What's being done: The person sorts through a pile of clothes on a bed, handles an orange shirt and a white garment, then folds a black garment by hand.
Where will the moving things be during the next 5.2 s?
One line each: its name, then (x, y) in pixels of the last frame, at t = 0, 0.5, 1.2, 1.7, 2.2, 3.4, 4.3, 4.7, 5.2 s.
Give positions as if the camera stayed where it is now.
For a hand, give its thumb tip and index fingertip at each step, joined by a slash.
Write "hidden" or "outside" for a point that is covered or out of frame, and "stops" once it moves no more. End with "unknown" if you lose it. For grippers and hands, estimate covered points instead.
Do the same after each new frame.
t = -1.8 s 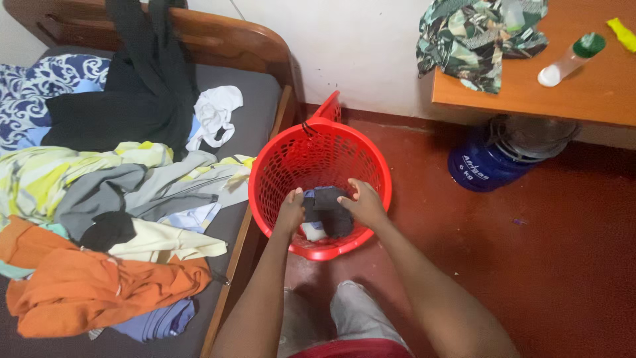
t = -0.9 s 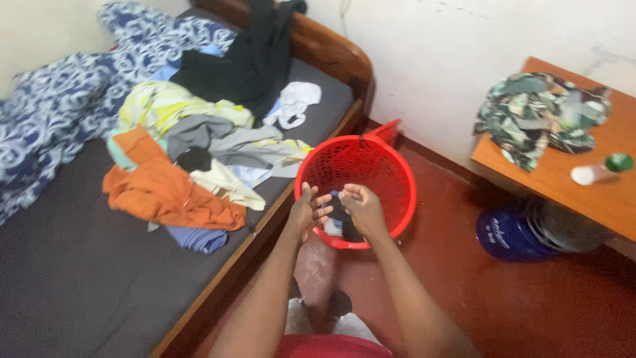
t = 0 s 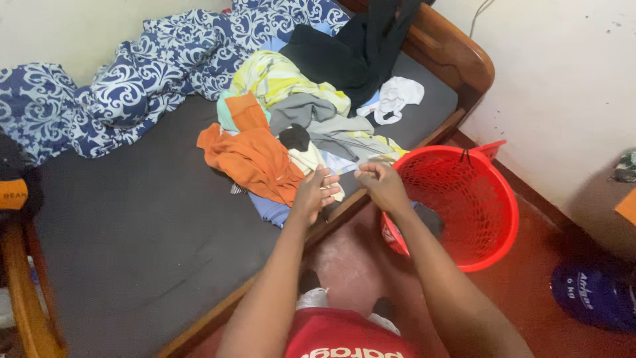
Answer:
orange shirt: (250, 159) (250, 159) (250, 159) (249, 158) (245, 154) (222, 159) (229, 168) (224, 168) (223, 163)
left hand: (320, 167)/(330, 172) (263, 148)/(269, 147) (280, 166)/(281, 160) (291, 174)/(290, 173) (271, 155)/(271, 156) (231, 172)/(227, 142) (216, 148)/(220, 140) (224, 148)/(224, 144) (237, 159)/(237, 142)
right hand: (357, 174)/(358, 170) (310, 144)/(314, 145) (304, 119)/(305, 119) (310, 103)/(311, 105) (308, 127)/(307, 126) (229, 164)/(235, 166) (245, 154)/(259, 149) (229, 152)/(229, 145) (237, 140)/(233, 133)

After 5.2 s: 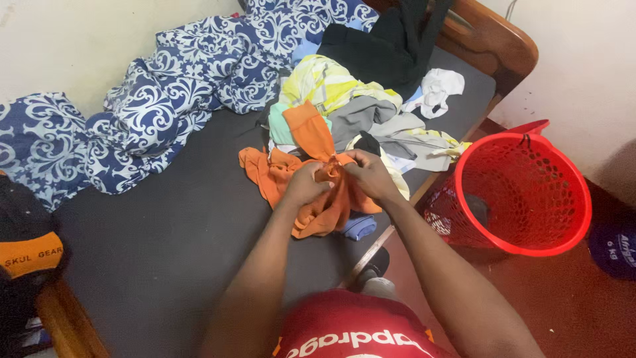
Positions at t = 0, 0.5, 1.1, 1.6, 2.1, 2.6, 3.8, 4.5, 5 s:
orange shirt: (318, 191) (318, 193) (321, 186) (319, 184) (310, 192) (304, 204) (264, 227) stops
left hand: (331, 185)/(328, 166) (314, 152)/(327, 145) (324, 195)/(319, 184) (290, 163)/(295, 164) (299, 168)/(307, 161) (298, 178)/(305, 180) (300, 177)/(295, 175) (335, 161)/(334, 160) (349, 160)/(347, 157)
right hand: (347, 167)/(337, 159) (336, 190)/(336, 179) (346, 149)/(337, 142) (362, 148)/(359, 147) (330, 196)/(339, 176) (310, 206)/(303, 201) (323, 194)/(317, 196) (369, 173)/(365, 174) (391, 143)/(385, 146)

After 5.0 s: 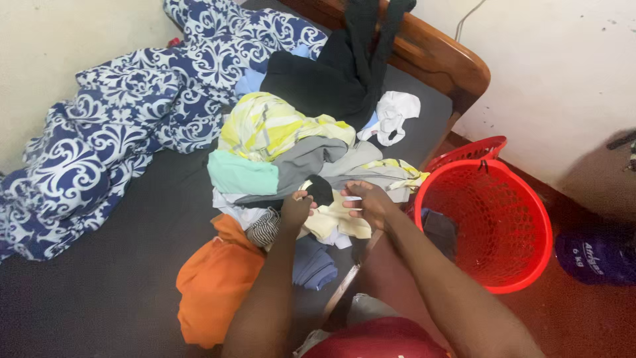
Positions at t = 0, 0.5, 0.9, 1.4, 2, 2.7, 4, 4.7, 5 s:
cream-white garment: (336, 217) (336, 217) (336, 217) (336, 217) (326, 210) (336, 220) (442, 355) (549, 311) (527, 311)
black sock: (319, 190) (319, 188) (286, 210) (254, 223) stops
left hand: (311, 198)/(308, 193) (323, 206)/(321, 205) (274, 202)/(273, 215) (291, 221)/(284, 217) (311, 218)/(291, 209) (311, 209)/(314, 207) (377, 248)/(378, 241) (453, 240)/(452, 242) (449, 232)/(446, 234)
right hand: (352, 185)/(346, 187) (361, 183)/(355, 185) (347, 192)/(342, 193) (346, 205)/(341, 205) (367, 185)/(362, 185) (376, 197)/(369, 196) (452, 258)/(442, 265) (506, 233)/(509, 248) (485, 238)/(479, 246)

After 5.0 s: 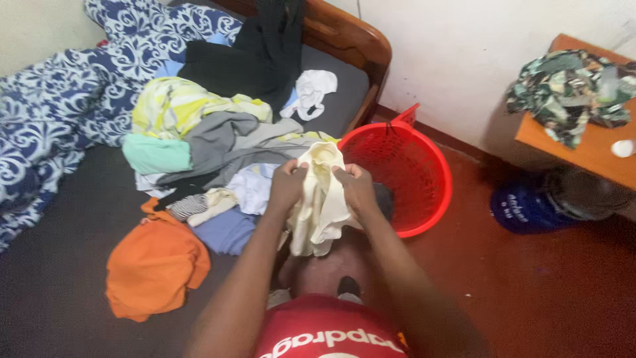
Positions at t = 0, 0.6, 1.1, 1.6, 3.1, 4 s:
cream-white garment: (320, 199) (282, 190) (314, 200) (326, 226) (317, 208) (303, 209)
left hand: (307, 165)/(310, 169) (290, 177)/(293, 160) (311, 187)/(308, 174) (308, 205)/(314, 191) (312, 183)/(315, 173) (298, 186)/(303, 178)
right hand: (335, 166)/(334, 175) (296, 178)/(297, 173) (328, 175)/(327, 173) (341, 190)/(337, 189) (333, 182)/(336, 189) (320, 186)/(317, 184)

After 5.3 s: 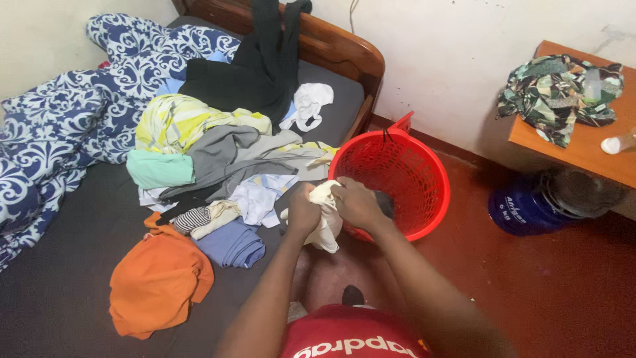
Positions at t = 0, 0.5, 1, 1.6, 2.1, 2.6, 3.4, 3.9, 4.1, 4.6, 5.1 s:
cream-white garment: (324, 216) (319, 220) (312, 218) (331, 208) (334, 211) (313, 212) (335, 212) (313, 216) (309, 216) (314, 213) (313, 203)
left hand: (313, 203)/(315, 192) (309, 203)/(314, 197) (302, 199)/(308, 193) (319, 199)/(317, 187) (326, 189)/(323, 175) (305, 165)/(307, 164) (293, 175)/(292, 174) (287, 173)/(280, 173) (277, 172)/(270, 170) (271, 176)/(269, 169) (272, 170)/(269, 163)
right hand: (336, 198)/(332, 193) (332, 196)/(334, 196) (327, 197)/(333, 196) (348, 178)/(345, 180) (350, 176)/(344, 176) (314, 197)/(331, 173) (352, 181)/(358, 173) (332, 194)/(334, 194) (326, 201)/(334, 195) (342, 201)/(339, 192) (353, 194)/(351, 190)

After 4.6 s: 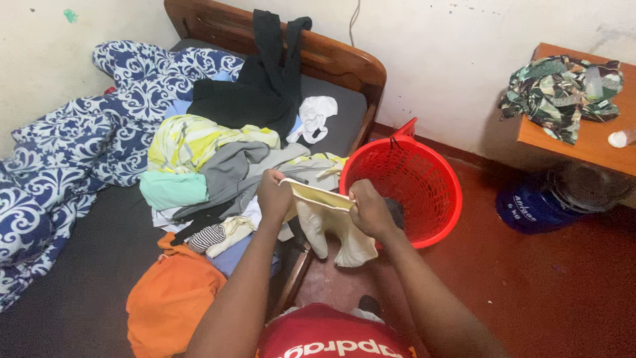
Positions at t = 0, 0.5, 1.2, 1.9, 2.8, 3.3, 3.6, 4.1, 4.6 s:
cream-white garment: (328, 219) (327, 209) (314, 213) (323, 212) (328, 240) (346, 243) (347, 240) (319, 235) (272, 216)
left hand: (283, 185)/(281, 178) (284, 178)/(280, 172) (272, 172)/(274, 164) (289, 193)/(281, 177) (322, 203)/(316, 212) (346, 215)/(344, 210) (336, 228)/(337, 219) (302, 227)/(289, 208) (289, 250)/(292, 238)
right hand: (356, 206)/(353, 196) (366, 198)/(365, 194) (351, 212)/(354, 217) (355, 199)/(360, 193) (343, 212)/(341, 195) (355, 228)/(344, 206) (366, 234)/(359, 203) (325, 230)/(323, 220) (268, 204)/(273, 207)

